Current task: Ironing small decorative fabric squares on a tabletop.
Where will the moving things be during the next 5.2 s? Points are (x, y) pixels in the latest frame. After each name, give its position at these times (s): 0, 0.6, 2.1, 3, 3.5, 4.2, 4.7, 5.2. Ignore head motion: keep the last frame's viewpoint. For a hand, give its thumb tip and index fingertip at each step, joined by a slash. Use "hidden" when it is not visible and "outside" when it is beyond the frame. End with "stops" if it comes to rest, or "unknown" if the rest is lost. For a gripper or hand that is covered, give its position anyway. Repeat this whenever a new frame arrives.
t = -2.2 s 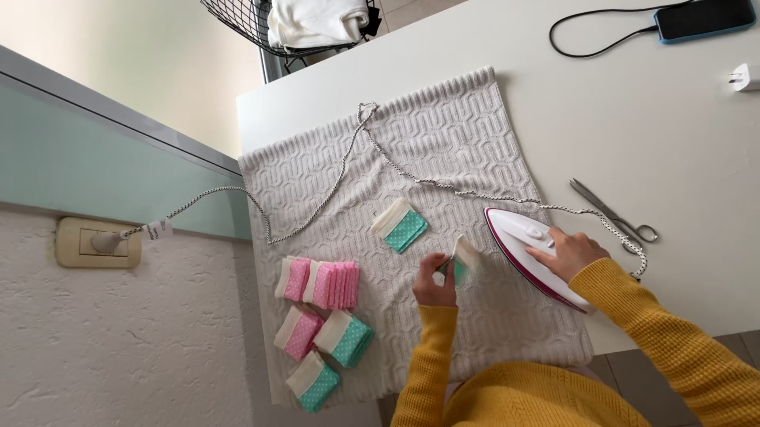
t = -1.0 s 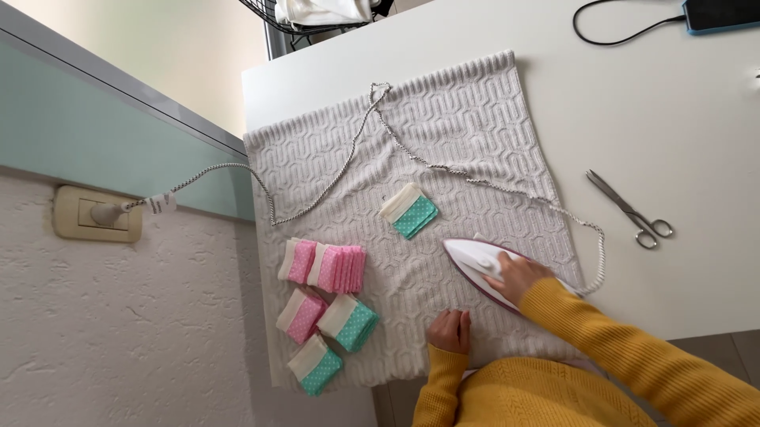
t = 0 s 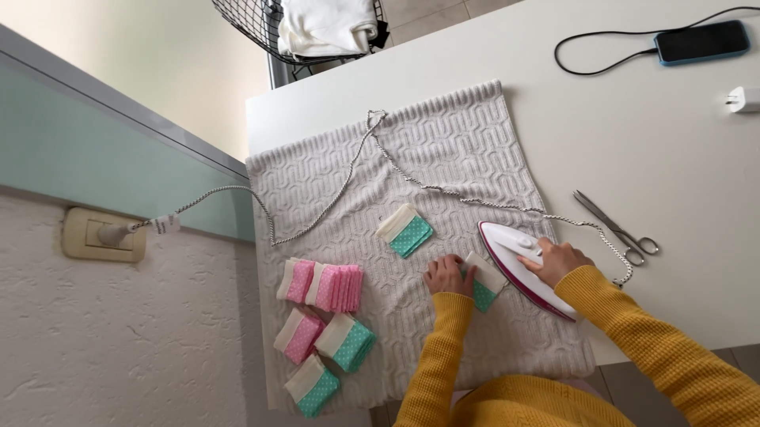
white and magenta iron: (531, 266) (535, 265) (542, 263) (493, 287) (480, 294) (493, 304) (484, 302) (503, 288)
teal and cream fabric square: (484, 281) (426, 234) (402, 235) stops
teal and cream fabric square: (344, 340) (344, 340) (343, 362) (417, 320) stops
left hand: (474, 266)/(458, 260) (411, 230)/(397, 223) (360, 355)/(359, 344) (462, 334)/(460, 319) (444, 336)/(445, 323) (440, 336)/(445, 328) stops
right hand: (521, 258)/(540, 247) (524, 257)/(547, 248) (531, 258)/(551, 243) (485, 290)/(497, 272) (472, 300)/(484, 280) (487, 312)/(501, 289) (476, 310)/(491, 291) (497, 288)/(507, 265)

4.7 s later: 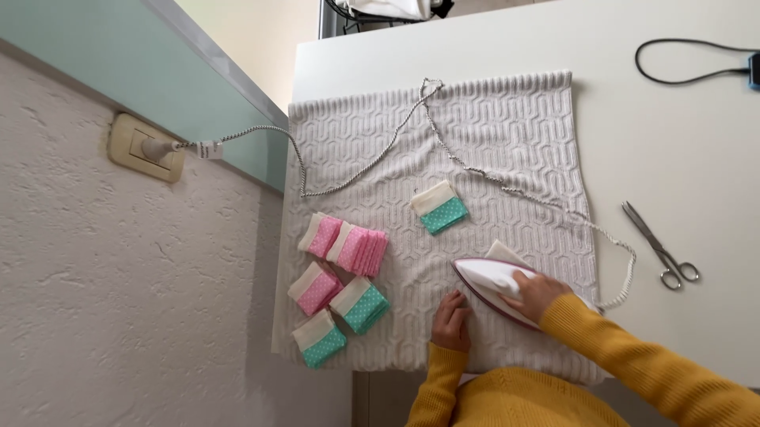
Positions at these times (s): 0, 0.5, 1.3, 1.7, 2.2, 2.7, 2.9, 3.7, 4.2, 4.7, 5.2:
white and magenta iron: (509, 291) (533, 281) (510, 267) (511, 283) (510, 284) (570, 263) (579, 269) (576, 272) (527, 266) (517, 276) (509, 277)
teal and cream fabric square: (501, 257) (501, 257) (501, 257) (501, 257) (501, 257) (522, 261) (528, 263) (512, 259) stops
left hand: (462, 314)/(467, 310) (461, 313)/(465, 311) (459, 313)/(465, 311) (460, 311)/(465, 310) (465, 304)/(469, 294) (490, 264)/(476, 253) (492, 264)/(478, 258) (534, 302)/(546, 293) (473, 285)/(466, 266) (473, 290)/(458, 266) (470, 290)/(457, 266)
right hand: (501, 296)/(518, 281) (527, 279)/(540, 259) (504, 266)/(521, 258) (505, 285)/(521, 271) (504, 286)/(519, 273) (568, 256)/(585, 244) (573, 266)/(595, 251) (575, 272)/(596, 256) (521, 265)/(541, 256) (514, 279)/(532, 265) (506, 277)/(523, 266)

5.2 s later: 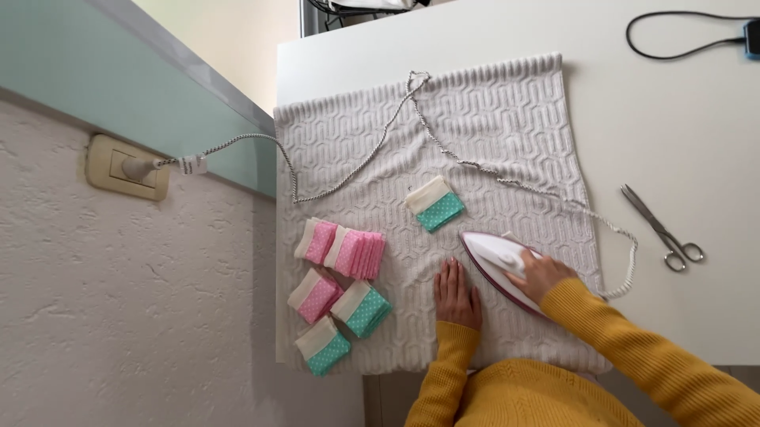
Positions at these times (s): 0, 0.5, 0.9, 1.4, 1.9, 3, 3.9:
white and magenta iron: (511, 270) (507, 273) (523, 267) (525, 251) (537, 263) (577, 249) (581, 252)
teal and cream fabric square: (513, 261) (513, 261) (513, 261) (513, 261) (513, 261) (529, 256) (431, 208)
left hand: (472, 287)/(457, 264) (464, 287)/(457, 263) (462, 288)/(456, 263) (460, 286)/(452, 266) (479, 236)/(478, 228) (506, 236)/(501, 233) (382, 320)/(377, 310)
right hand: (508, 271)/(525, 258) (505, 278)/(525, 266) (519, 268)/(537, 252) (517, 246)/(535, 237) (537, 262)/(549, 249) (573, 242)/(594, 236) (575, 246)/(599, 234)

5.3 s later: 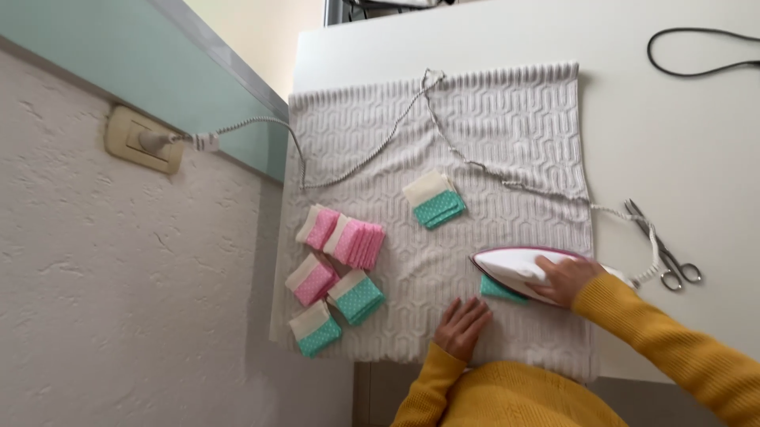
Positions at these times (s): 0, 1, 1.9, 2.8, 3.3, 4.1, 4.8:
white and magenta iron: (533, 274) (496, 288) (504, 291) (527, 270) (518, 288) (582, 271) (544, 259)
teal and cream fabric square: (503, 286) (503, 286) (503, 286) (503, 286) (503, 286) (525, 276) (519, 268)
left hand: (478, 326)/(488, 313) (440, 308)/(447, 311) (432, 306)/(443, 307) (493, 300)/(486, 268) (466, 282)/(454, 258) (493, 254)/(484, 248) (495, 306)/(497, 291)
right hand: (527, 286)/(543, 264) (493, 298)/(507, 280) (495, 287)/(517, 268) (524, 262)/(547, 259) (517, 286)/(535, 273) (580, 261)/(601, 257) (539, 261)/(557, 248)

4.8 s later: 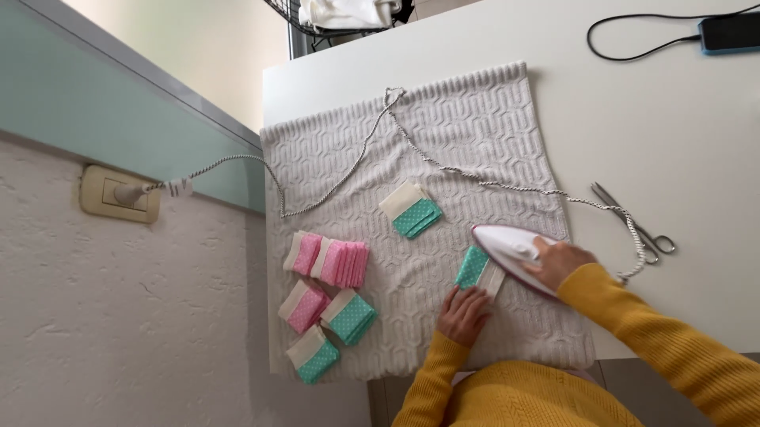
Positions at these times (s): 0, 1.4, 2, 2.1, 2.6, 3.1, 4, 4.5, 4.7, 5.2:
white and magenta iron: (526, 259) (487, 289) (507, 270) (506, 273) (494, 292) (535, 258) (544, 245) (553, 245) stops
teal and cream fabric square: (480, 272) (449, 278) (449, 278) (449, 278) (449, 278) (491, 276) (423, 185) (413, 206) stops
left hand: (485, 311)/(485, 296) (445, 320)/(441, 306) (445, 318)/(440, 304) (444, 317)/(441, 303) (420, 297)/(422, 288) (469, 268)/(461, 265) (417, 194)/(415, 176) (435, 285)/(435, 273) (380, 318)/(368, 307) (369, 324)/(363, 312)
right hand: (521, 261)/(538, 246) (484, 295)/(498, 282) (502, 268)/(515, 253) (501, 272)/(516, 259) (490, 296)/(503, 284) (532, 254)/(547, 242) (543, 240)/(563, 233) (545, 239)/(568, 227) stops

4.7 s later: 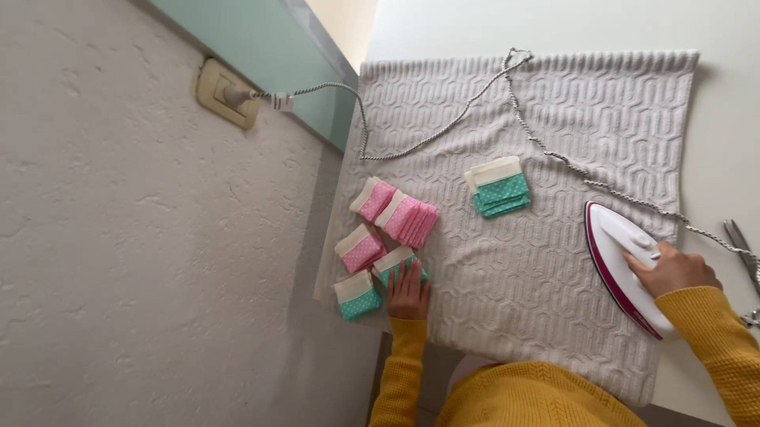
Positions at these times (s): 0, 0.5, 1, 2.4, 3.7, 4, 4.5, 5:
white and magenta iron: (629, 264) (633, 265) (625, 270) (541, 273) (566, 279) (555, 284) stops
teal and cream fabric square: (399, 266) (403, 271) (537, 240) hidden (517, 259) (517, 259) hidden hidden
left hand: (427, 280)/(419, 265) (413, 281)/(412, 268) (533, 246)/(539, 238) (504, 293)/(504, 285) (501, 289)/(501, 285) (491, 253)/(491, 249) (470, 186)/(461, 179) (481, 170)/(473, 163)
right hand: (625, 259)/(657, 253) (627, 257)/(656, 256) (619, 260)/(649, 258) (536, 281)/(559, 278) (568, 276)/(590, 270) (555, 285)/(577, 273) (561, 288)/(583, 282) (554, 296)/(577, 289)

